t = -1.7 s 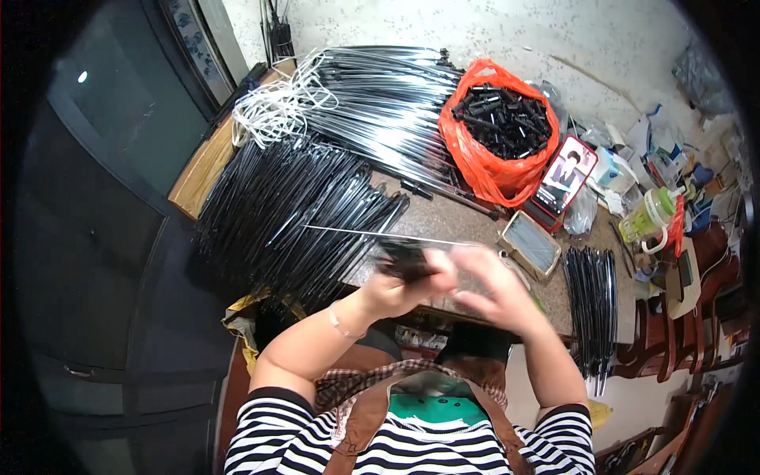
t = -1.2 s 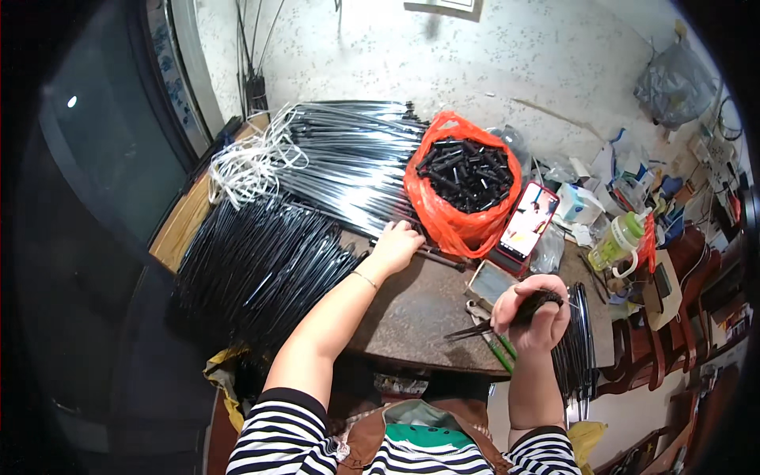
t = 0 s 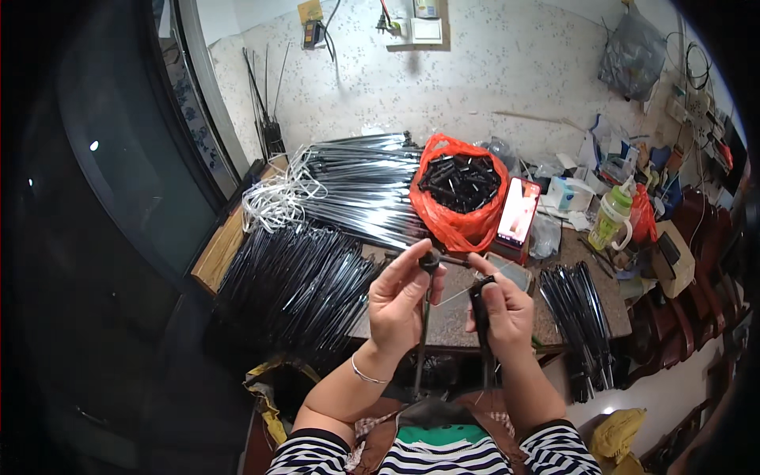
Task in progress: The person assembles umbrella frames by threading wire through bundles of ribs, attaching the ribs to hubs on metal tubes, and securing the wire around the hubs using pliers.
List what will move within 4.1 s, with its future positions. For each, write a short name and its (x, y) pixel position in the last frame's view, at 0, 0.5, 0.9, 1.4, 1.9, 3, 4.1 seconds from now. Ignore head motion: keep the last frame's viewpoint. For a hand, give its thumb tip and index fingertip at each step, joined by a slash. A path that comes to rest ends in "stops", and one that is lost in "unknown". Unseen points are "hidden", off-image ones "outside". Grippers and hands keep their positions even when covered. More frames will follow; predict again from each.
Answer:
bundle of black umbrella ribs: (482, 311) (459, 304) (460, 288) (487, 250) (473, 254) (461, 258) (419, 316)
metal umbrella shaft with hub: (424, 321) (438, 315) (445, 301) (473, 248) (470, 245) (460, 252) (418, 317)
thin binding wire: (475, 285) (455, 274) (449, 267) (468, 238) (493, 204) (479, 224) (439, 326)
left hand: (430, 287)/(428, 253) (440, 298)/(434, 271) (446, 291)/(437, 264) (483, 255)/(485, 223) (458, 232)/(485, 212) (488, 273)/(472, 220) (452, 318)/(436, 315)
right hand: (493, 297)/(481, 270) (464, 292)/(455, 278) (460, 281)/(460, 259) (511, 249)/(503, 233) (497, 233)/(490, 198) (483, 261)/(485, 237) (456, 337)/(460, 322)

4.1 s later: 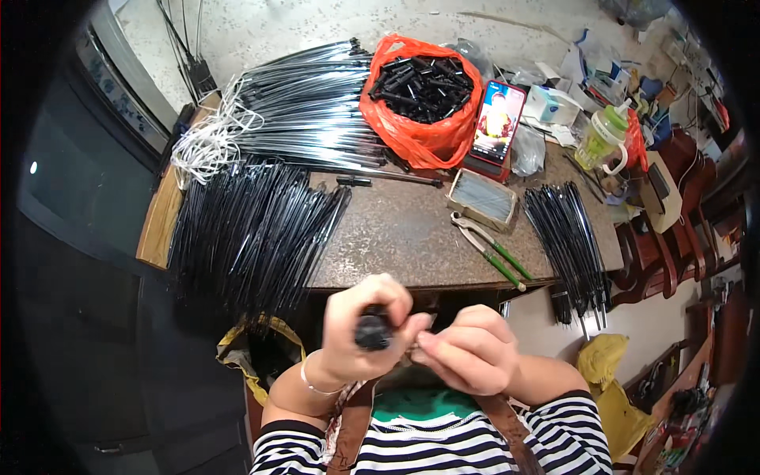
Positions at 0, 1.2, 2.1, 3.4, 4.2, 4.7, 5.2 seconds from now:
bundle of black umbrella ribs: (374, 329) (288, 346) (253, 361) (258, 373) (308, 277) (543, 248) (459, 263)
metal umbrella shaft with hub: (373, 331) (286, 338) (251, 355) (253, 366) (353, 315) (581, 213) (479, 234)
green-handled pliers: (487, 248) (371, 403) (355, 405) (357, 375) (497, 248) (539, 285) (539, 285)
thin binding wire: (410, 341) (319, 339) hidden hidden hidden hidden hidden
left hand: (430, 326)/(403, 326) (343, 363)/(312, 354) (309, 388)/(283, 359) (321, 394)/(291, 351) (358, 292)/(346, 250) (394, 435)/(450, 310) (485, 263)/(487, 229)
right hand: (438, 348)/(445, 334) (448, 417)/(432, 417) (413, 440)/(404, 429) (376, 412)/(369, 396) (511, 291)/(530, 275) (573, 219)/(561, 201) (486, 282)/(473, 257)

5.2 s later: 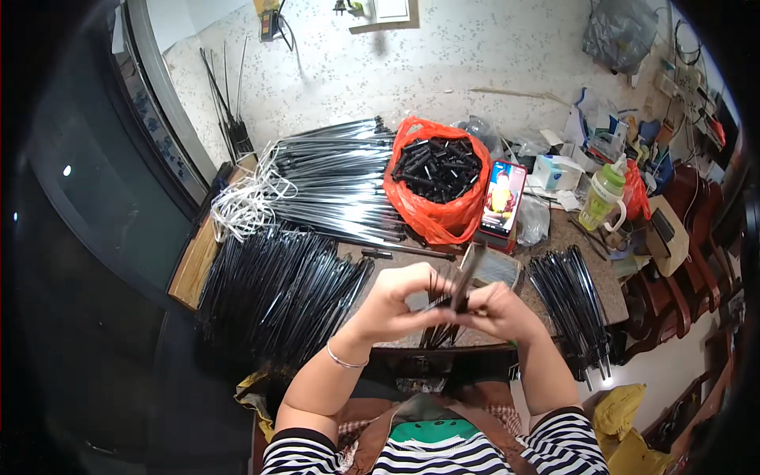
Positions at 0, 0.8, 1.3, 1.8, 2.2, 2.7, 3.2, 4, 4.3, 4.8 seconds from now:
bundle of black umbrella ribs: (444, 318) (506, 261) (493, 284) (430, 345) (410, 347) (418, 334) (434, 332) (433, 325) (434, 322) (435, 313)
metal umbrella shaft with hub: (457, 299) (525, 245) (510, 250) (446, 292) (432, 313) (422, 289) (428, 290) (415, 289) (417, 286) (422, 281)
black plastic runner hub: hidden hidden (479, 148) (462, 210) (440, 241) (423, 262) (427, 273) (411, 287) (413, 282) (422, 283)
thin binding wire: hidden hidden hidden (415, 303) (425, 293) (436, 282) (443, 278) (436, 294) stops
left hand: (459, 318)/(460, 296) (451, 179)/(454, 174) (496, 174)/(516, 161) (442, 226)/(467, 218) (432, 310)/(466, 250) (429, 300)/(417, 267) (429, 307)/(411, 296) (431, 316)/(409, 290) (428, 312)/(400, 289) (426, 315)/(407, 288)
right hand: (465, 331)/(455, 314) (524, 270)/(525, 257) (510, 282)/(514, 268) (445, 334)/(453, 321) (435, 317)/(456, 315) (432, 319)/(448, 305) (438, 333)/(443, 308) (439, 317)/(442, 301) stops

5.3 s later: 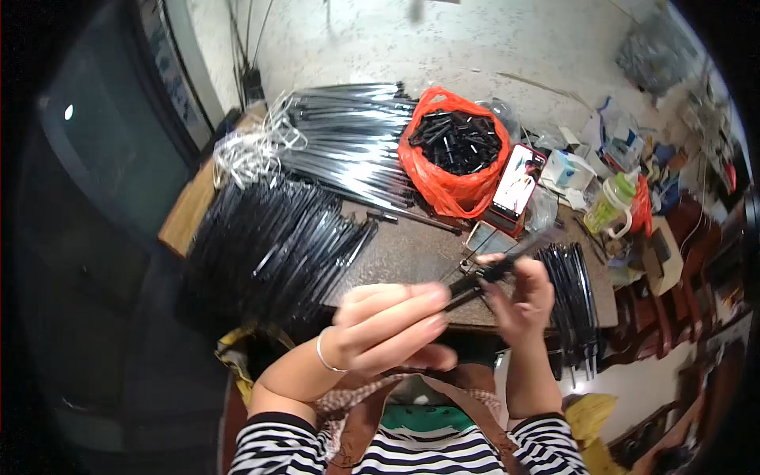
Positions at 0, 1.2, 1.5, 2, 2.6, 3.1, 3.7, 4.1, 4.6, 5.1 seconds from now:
bundle of black umbrella ribs: (457, 293) (428, 302) (436, 313) (420, 320) (452, 295) (444, 295) (444, 300) (444, 311) (444, 306) (449, 302)
metal umbrella shaft with hub: (487, 275) (462, 280) (459, 275) (447, 292) (452, 254) (441, 251) (441, 259) (444, 272) (437, 267) (435, 264)
black plastic runner hub: (495, 271) (458, 282) (461, 275) (445, 294) (450, 262) (440, 260) (441, 267) (442, 279) (438, 276) (437, 271)
thin binding wire: hidden (460, 263) (452, 285) (454, 309) (466, 277) (452, 268) (456, 287) (456, 285) (452, 279) (459, 263)
left hand: (449, 335)/(432, 318) (445, 295)/(450, 280) (444, 292)/(448, 284) (437, 317)/(455, 281) (457, 300)/(452, 259) (449, 297)/(446, 253) (445, 313)/(443, 257) (458, 314)/(456, 272) (464, 308)/(453, 275) (473, 300)/(461, 280)
right hand: (489, 301)/(510, 272) (464, 303)/(477, 291) (469, 304)/(484, 292) (454, 314)/(464, 305) (467, 297)/(479, 285) (463, 287)/(467, 276) (456, 297)/(467, 285) (461, 309)/(469, 298) (460, 301)/(465, 292) (470, 290)/(472, 281)

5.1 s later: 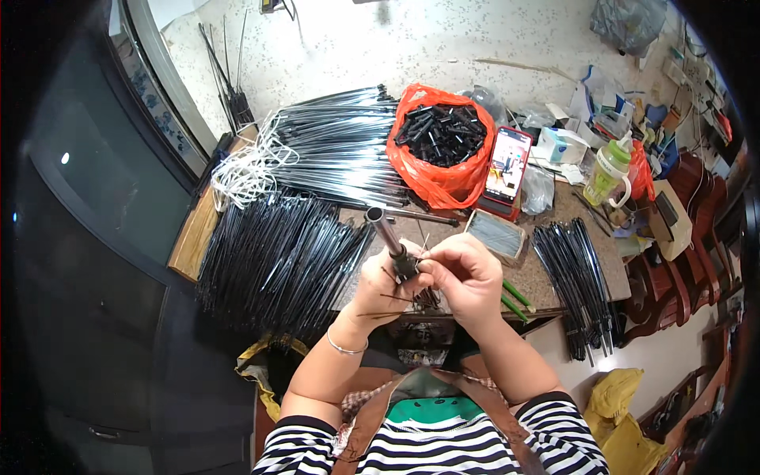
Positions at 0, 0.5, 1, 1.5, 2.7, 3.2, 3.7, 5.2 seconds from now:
bundle of black umbrella ribs: (419, 293) (411, 291) (390, 270) (359, 284) (321, 289) (326, 301) (329, 298) (332, 309)
metal umbrella shaft with hub: (401, 259) (396, 266) (342, 258) (359, 264) (323, 273) (335, 285) (334, 284) (351, 296)
green-handled pliers: (509, 296) (509, 296) (509, 296) (448, 287) (415, 333) (428, 345) (425, 331) (456, 290)
black plastic runner hub: (404, 265) (399, 270) (349, 260) (358, 267) (322, 279) (332, 290) (330, 289) (346, 300)
left hand: (442, 289)/(430, 271) (447, 300)/(443, 279) (405, 257)/(385, 214) (413, 321)/(378, 220) (345, 304)/(380, 271) (373, 355)/(375, 286) (384, 340)/(372, 290) (392, 320)/(370, 292)
right hand: (436, 280)/(437, 272) (426, 291)/(442, 276) (459, 314)/(459, 295) (475, 338)/(472, 321) (431, 395)/(416, 386) (421, 395)/(404, 394) (417, 382)/(398, 360) (440, 348)/(441, 334)

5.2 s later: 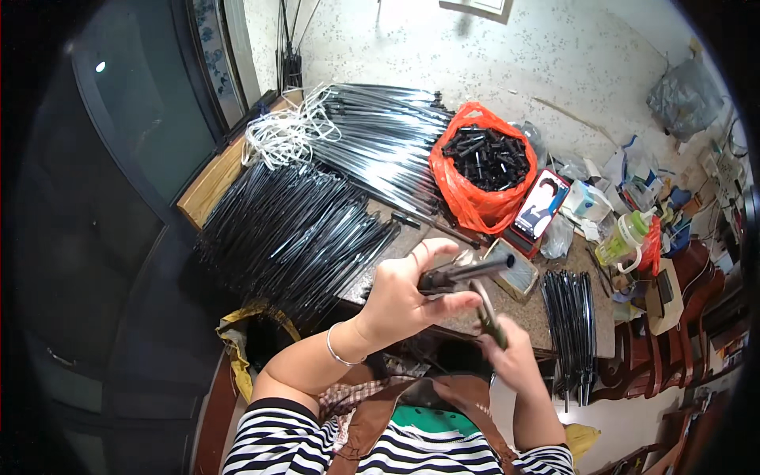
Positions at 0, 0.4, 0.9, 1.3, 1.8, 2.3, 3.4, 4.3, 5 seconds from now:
bundle of black umbrella ribs: (416, 287) (441, 272) (578, 286) (613, 294) (588, 295) hidden hidden hidden hidden
metal umbrella shaft with hub: (442, 278) (475, 290) (576, 316) (615, 313) (591, 305) hidden hidden hidden hidden
black plastic runner hub: (435, 281) (479, 293) (576, 332) hidden hidden hidden hidden hidden hidden
bundle of black umbrella ribs: hidden hidden hidden hidden hidden (386, 197) (547, 258) (557, 277) (576, 274)
left hand: (481, 312)/(463, 279) (503, 306)/(491, 282) (550, 399)/(578, 363) (430, 303)/(426, 290) (376, 257)/(364, 234) (383, 237)/(382, 225) (437, 282)/(426, 260) (408, 284)/(401, 270) (427, 207)/(421, 205)
right hand: (488, 351)/(490, 338) (510, 324)/(527, 317) (597, 281)/(580, 278) (615, 325)/(627, 311) (576, 289)/(584, 284) (524, 307)/(530, 296) (556, 254)/(553, 254) (546, 273)/(542, 276) (566, 269)/(559, 272)

